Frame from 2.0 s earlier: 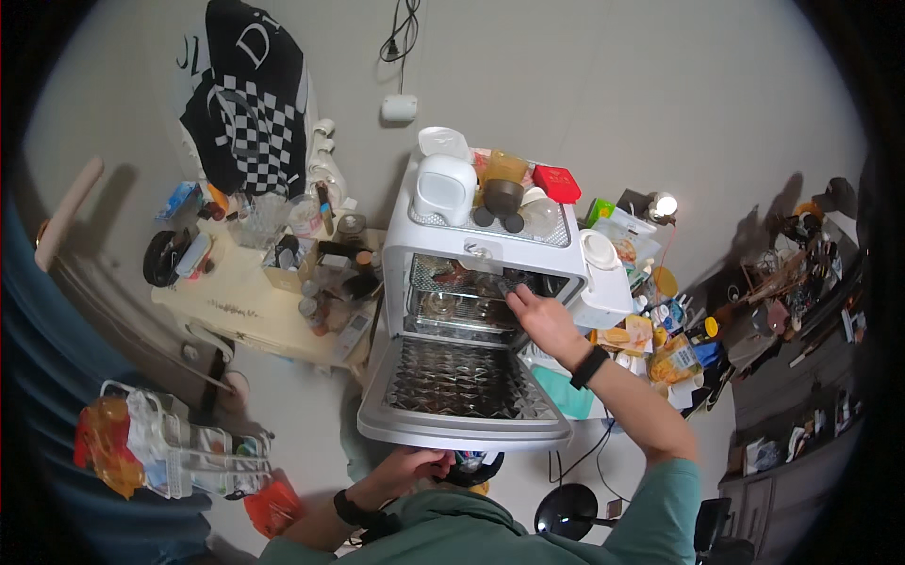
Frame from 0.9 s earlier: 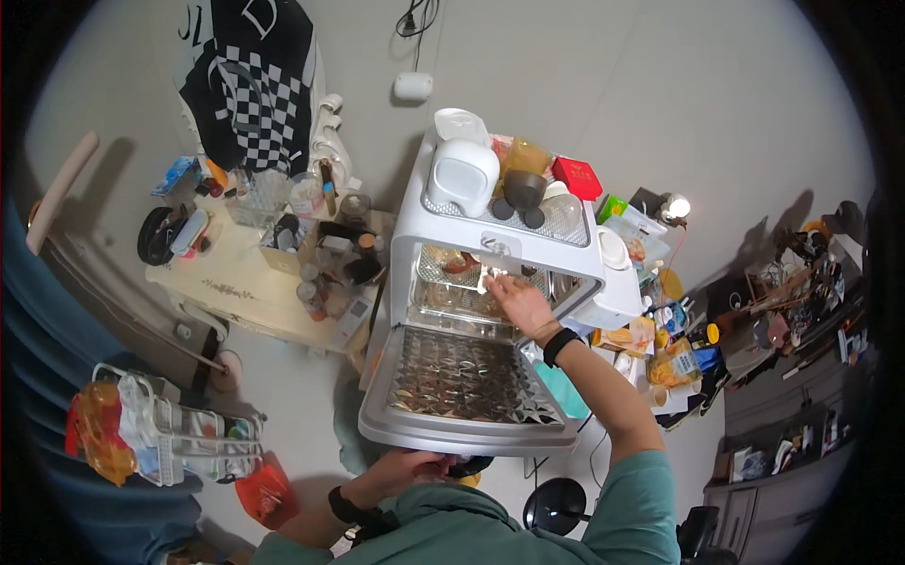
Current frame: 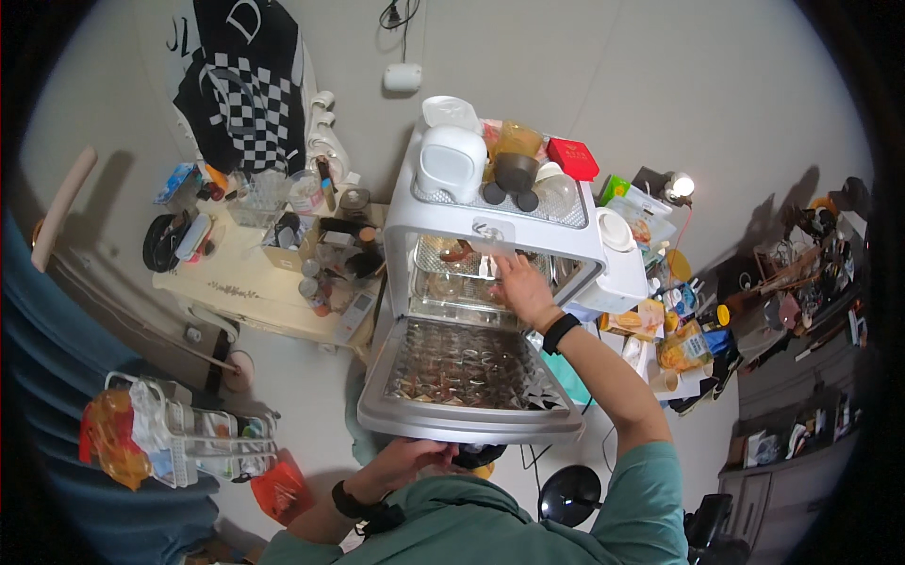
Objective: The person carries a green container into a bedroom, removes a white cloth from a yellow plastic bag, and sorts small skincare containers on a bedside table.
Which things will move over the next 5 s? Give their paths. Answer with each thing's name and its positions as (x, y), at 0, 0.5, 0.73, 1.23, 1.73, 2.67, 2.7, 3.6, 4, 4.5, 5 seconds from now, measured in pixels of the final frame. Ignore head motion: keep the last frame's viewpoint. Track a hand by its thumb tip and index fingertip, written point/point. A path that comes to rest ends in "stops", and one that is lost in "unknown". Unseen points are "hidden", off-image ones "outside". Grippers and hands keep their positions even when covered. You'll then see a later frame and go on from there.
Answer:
white sterilizer cabinet door: (468, 381) (473, 366) (476, 365) (475, 367) (477, 364) (491, 308) (490, 306) (490, 286) stops
left hand: (444, 441)/(454, 435) (451, 416)/(461, 411) (451, 415)/(462, 408) (449, 412)/(460, 410) (450, 408)/(460, 408) (464, 306)/(474, 304) (465, 300)/(475, 296) (522, 415)/(525, 409) (534, 393)/(544, 382) (530, 384)/(535, 378) (552, 372)/(562, 364)
right hand: (495, 287)/(500, 251) (494, 276)/(505, 253) (499, 274)/(505, 248) (494, 279)/(503, 247) (488, 288)/(492, 257) (678, 353)/(665, 342) (658, 365)/(646, 354) (621, 374)/(622, 369) (630, 358)/(632, 356) (635, 344)/(637, 339) (581, 383)/(587, 358)

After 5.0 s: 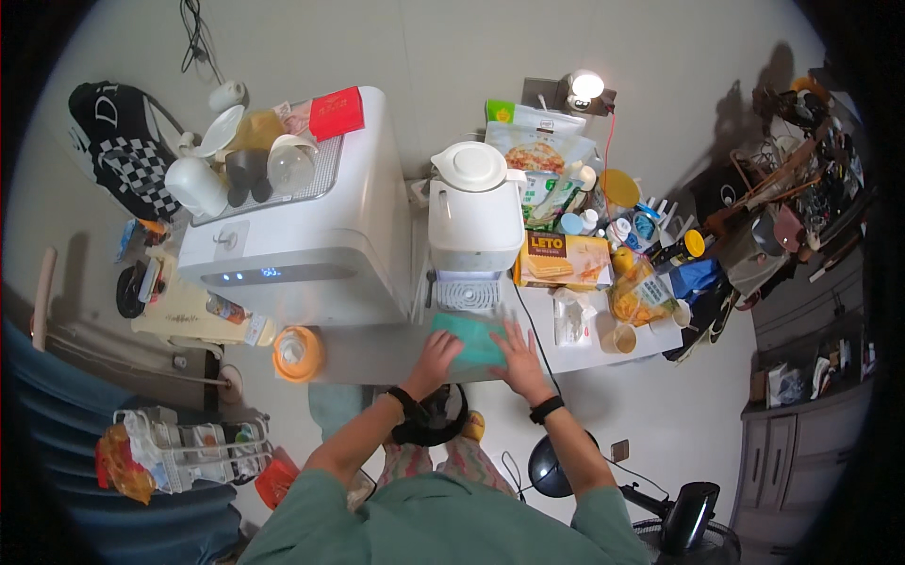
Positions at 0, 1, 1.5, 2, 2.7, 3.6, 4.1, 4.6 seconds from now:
green plastic container: (470, 343) (457, 462) (440, 456) (424, 445) (338, 442) (277, 469) (280, 469) (288, 459)
clear plastic lid: (496, 326) (496, 326) (496, 326) (496, 326) (496, 326) (436, 425) (451, 378) (460, 433)
left hand: (449, 353)/(459, 343) (310, 447)/(314, 441) (304, 458)/(310, 454) (327, 457)/(335, 448) (337, 444)/(331, 426) (276, 468)/(268, 450) (278, 473)/(271, 456) (288, 463)/(281, 445)
right hand: (498, 360)/(499, 329) (461, 433)/(469, 432) (451, 436)/(464, 437) (452, 437)/(459, 434) (487, 369)/(483, 343) (448, 407)/(447, 408) (440, 387)/(436, 384) (466, 406)/(468, 403)

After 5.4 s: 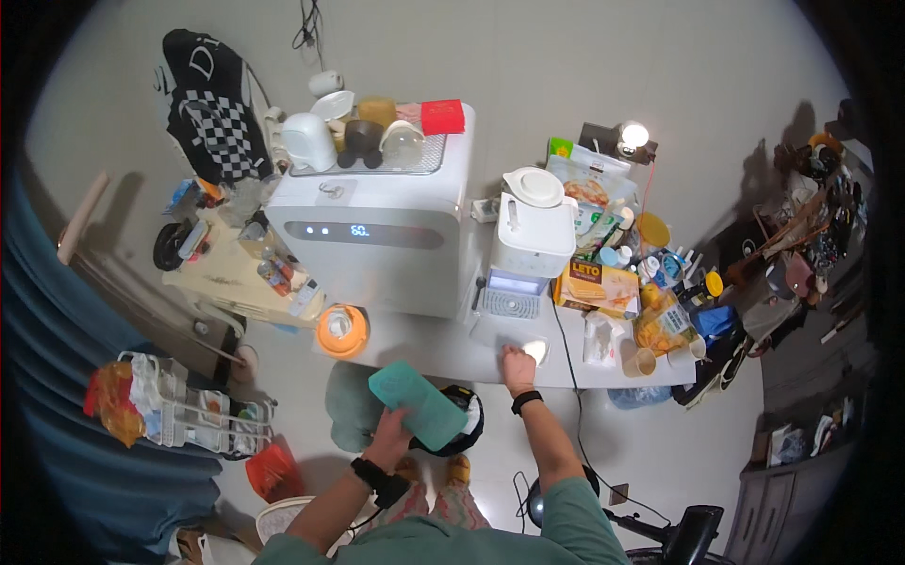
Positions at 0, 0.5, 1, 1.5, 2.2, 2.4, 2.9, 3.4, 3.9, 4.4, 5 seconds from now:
green plastic container: (417, 404) (440, 358) (449, 343) (449, 343) (449, 343) (449, 343) hidden hidden hidden hidden hidden
yellow plastic bag: (113, 403) (113, 403) (113, 403) (113, 403) (113, 403) (113, 403) (113, 403) (115, 395) (111, 387) (96, 382) (93, 371)
red snack packet: hidden hidden (93, 394) (93, 394) (93, 394) (93, 394) (93, 394) (104, 394) (99, 389) (86, 378) (82, 369)
left hand: (410, 404)/(407, 390) (434, 360)/(426, 364) (422, 385)/(420, 395) (318, 482)/(314, 471) (223, 458)/(219, 452) (224, 474)/(219, 466) (132, 442)/(128, 457) (135, 439)/(129, 436) (145, 446)/(146, 446) (110, 423)/(109, 421) (98, 405)/(92, 397)
right hand: (506, 353)/(507, 351) (542, 394)/(544, 379) (525, 397)/(524, 382) (401, 462)/(393, 453) (297, 395)/(296, 388) (274, 412)/(268, 402) (163, 388)/(162, 385) (131, 370)/(130, 368) (104, 341)/(104, 341) (95, 337)/(94, 337) (100, 321)/(101, 321)

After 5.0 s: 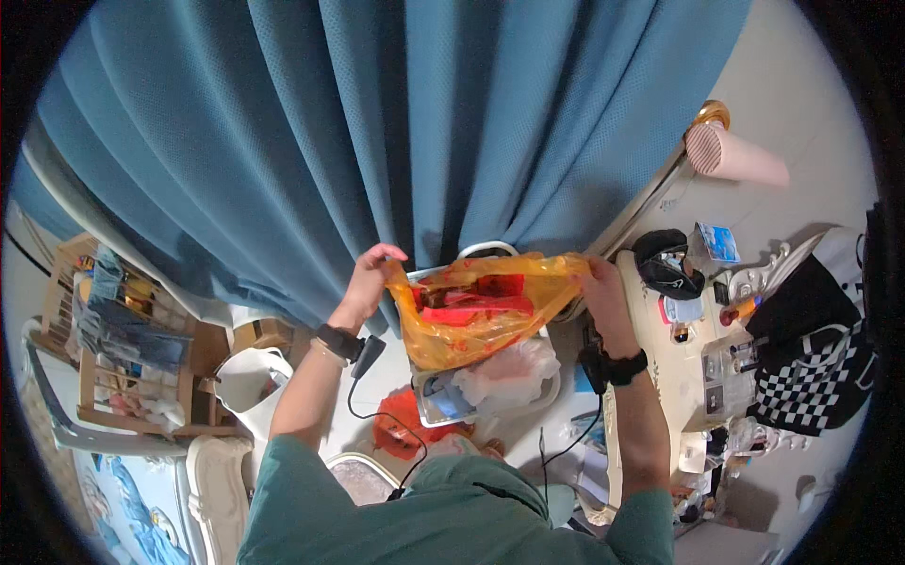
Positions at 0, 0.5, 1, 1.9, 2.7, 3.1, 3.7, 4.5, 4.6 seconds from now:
yellow plastic bag: (478, 311) (468, 313) (475, 317) (456, 305) (454, 305) (457, 306) (454, 310) (465, 338) (463, 340)
red snack packet: (474, 304) (481, 336) (456, 341) (453, 358) (452, 339) (459, 323) (431, 358) (425, 342) (423, 343)
left hand: (394, 274)/(402, 259) (459, 365)/(471, 333) (407, 339)/(414, 332) (424, 364)/(433, 353) (426, 349)/(421, 343) (422, 323)/(417, 316) (381, 366)/(385, 348) (367, 372)/(370, 362) (372, 366)/(371, 358)
right hand: (572, 269)/(569, 263) (544, 304)/(553, 294) (561, 303)/(560, 295) (486, 352)/(464, 325) (486, 332)/(487, 323) (497, 322)/(492, 306) (460, 362)/(448, 347) (553, 355)/(562, 345) (555, 364)/(564, 354)

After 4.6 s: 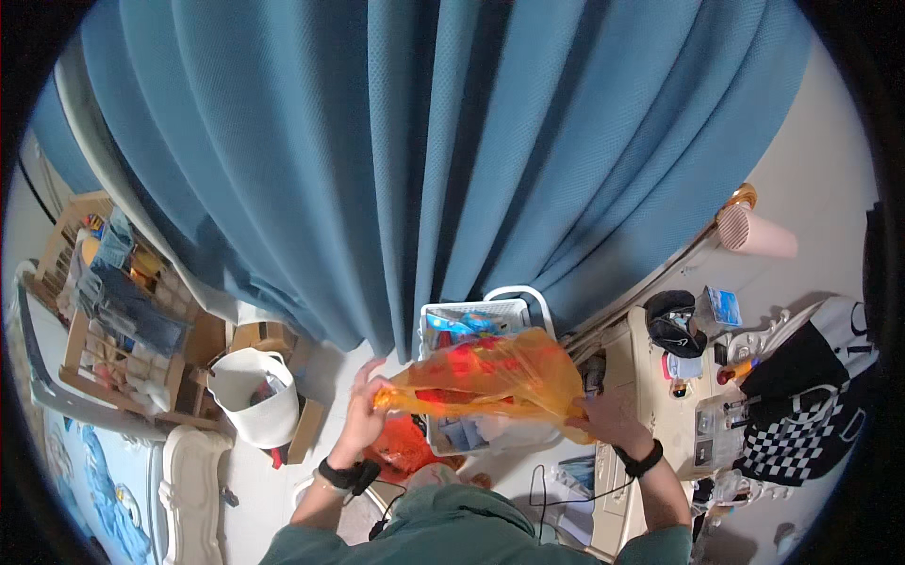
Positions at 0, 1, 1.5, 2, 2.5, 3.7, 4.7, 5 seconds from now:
yellow plastic bag: (488, 383) (500, 368) (500, 362) (503, 367) (506, 365) (490, 371) (486, 380) (486, 380)
left hand: (391, 395)/(392, 387) (465, 409)/(474, 387) (460, 382)/(456, 363) (463, 392)/(467, 378) (443, 361)/(450, 358) (494, 398)/(492, 378) (498, 415)/(500, 393) (498, 414)/(500, 392)
right hand: (569, 414)/(578, 405) (447, 401)/(440, 369) (460, 375)/(456, 360) (477, 384)/(474, 367) (459, 388)/(450, 375) (486, 326)/(480, 328) (489, 329)/(488, 329) (495, 322)/(500, 322)

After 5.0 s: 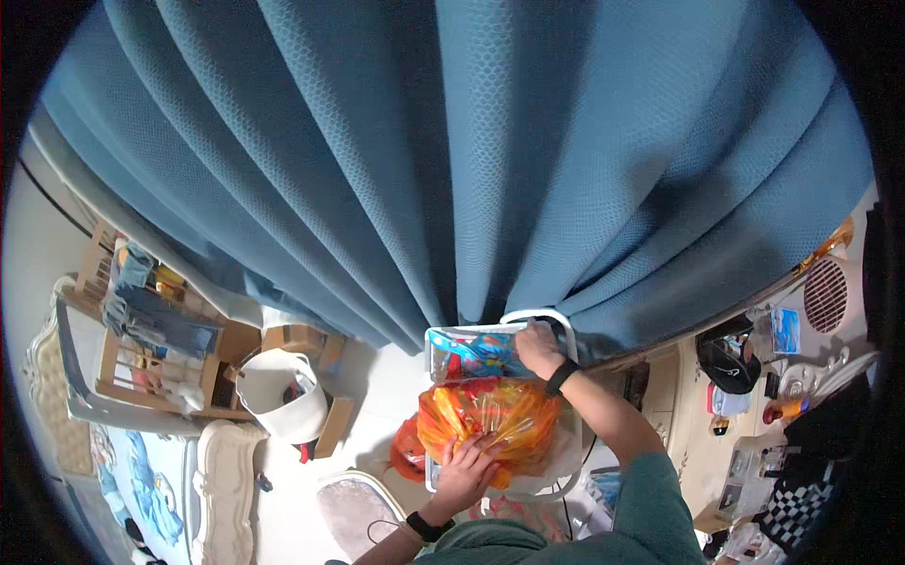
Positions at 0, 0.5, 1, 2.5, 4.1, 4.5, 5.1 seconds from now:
yellow plastic bag: (486, 425) (490, 421) (489, 423) (479, 360) (493, 358) (495, 357) (499, 367)
red snack packet: hidden hidden hidden (483, 371) (503, 375) (510, 376) (491, 394)
blue printed packet: (475, 349) (492, 333) (470, 346) hidden hidden hidden (446, 333)
white cloth: (554, 460) (554, 460) (554, 460) (554, 414) (498, 438) (497, 420) (525, 463)
left hand: (495, 463)/(500, 441) (499, 460)/(502, 440) (497, 463)/(503, 442) (492, 326)/(481, 300) (484, 350)/(499, 339) (486, 387)/(504, 373) (484, 434)/(484, 398)
right hand: (517, 343)/(523, 342) (525, 332)/(530, 333) (492, 358)/(501, 351) (574, 440)/(580, 424) (514, 426)/(507, 419) (522, 406)/(520, 391) (545, 457)/(551, 433)

